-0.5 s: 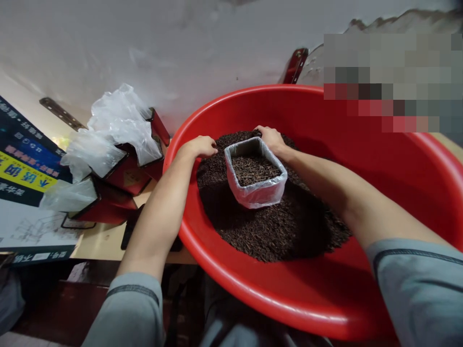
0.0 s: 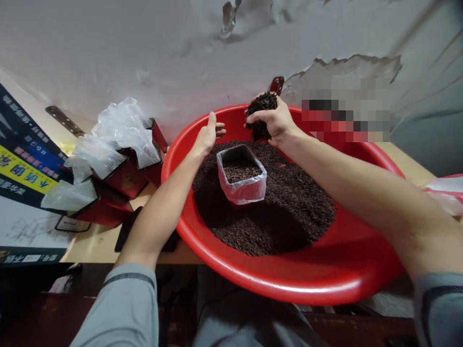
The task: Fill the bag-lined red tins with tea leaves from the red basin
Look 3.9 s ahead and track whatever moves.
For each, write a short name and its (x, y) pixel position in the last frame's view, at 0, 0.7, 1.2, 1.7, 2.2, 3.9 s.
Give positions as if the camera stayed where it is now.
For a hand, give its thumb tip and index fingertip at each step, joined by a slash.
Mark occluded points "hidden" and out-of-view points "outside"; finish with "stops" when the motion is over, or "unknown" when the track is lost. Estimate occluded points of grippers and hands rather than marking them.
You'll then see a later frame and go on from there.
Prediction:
handful of dark tea leaves: (260, 113) (243, 135) (241, 144) hidden hidden hidden
left hand: (224, 113)/(228, 127) (215, 114)/(239, 125) (219, 111)/(243, 127) (219, 113)/(248, 132) (237, 114)/(253, 123) (207, 117)/(214, 134)
right hand: (245, 117)/(254, 103) (226, 137)/(232, 127) (224, 142)/(228, 132) (283, 85)/(251, 122) unknown

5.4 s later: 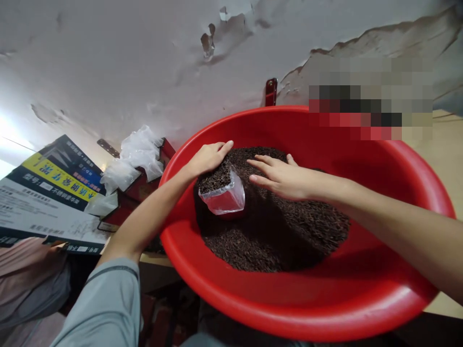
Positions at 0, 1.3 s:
left hand: (232, 142)/(228, 149) (213, 201)/(196, 163)
right hand: (249, 177)/(244, 162) (232, 147)/(222, 159)

